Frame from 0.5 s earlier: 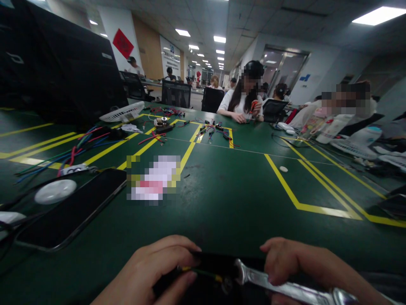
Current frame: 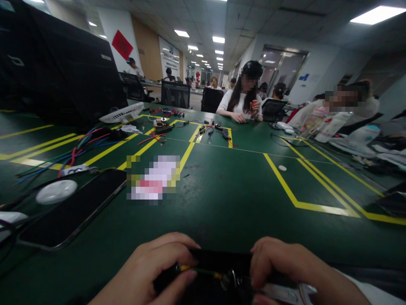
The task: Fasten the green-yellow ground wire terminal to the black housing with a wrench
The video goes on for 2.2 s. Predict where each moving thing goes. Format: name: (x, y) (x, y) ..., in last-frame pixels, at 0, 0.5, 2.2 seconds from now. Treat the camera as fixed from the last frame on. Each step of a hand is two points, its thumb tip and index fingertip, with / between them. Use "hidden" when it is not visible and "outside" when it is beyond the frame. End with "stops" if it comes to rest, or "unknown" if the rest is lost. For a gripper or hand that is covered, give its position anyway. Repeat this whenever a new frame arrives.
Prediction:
silver combination wrench: (274, 291) (274, 290) (268, 282)

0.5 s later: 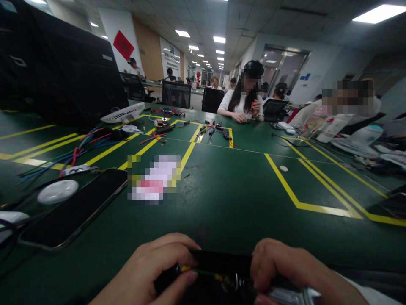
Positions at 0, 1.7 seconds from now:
silver combination wrench: (276, 293) (271, 285)
right hand: (261, 300)/(264, 300) (265, 295)/(264, 289)

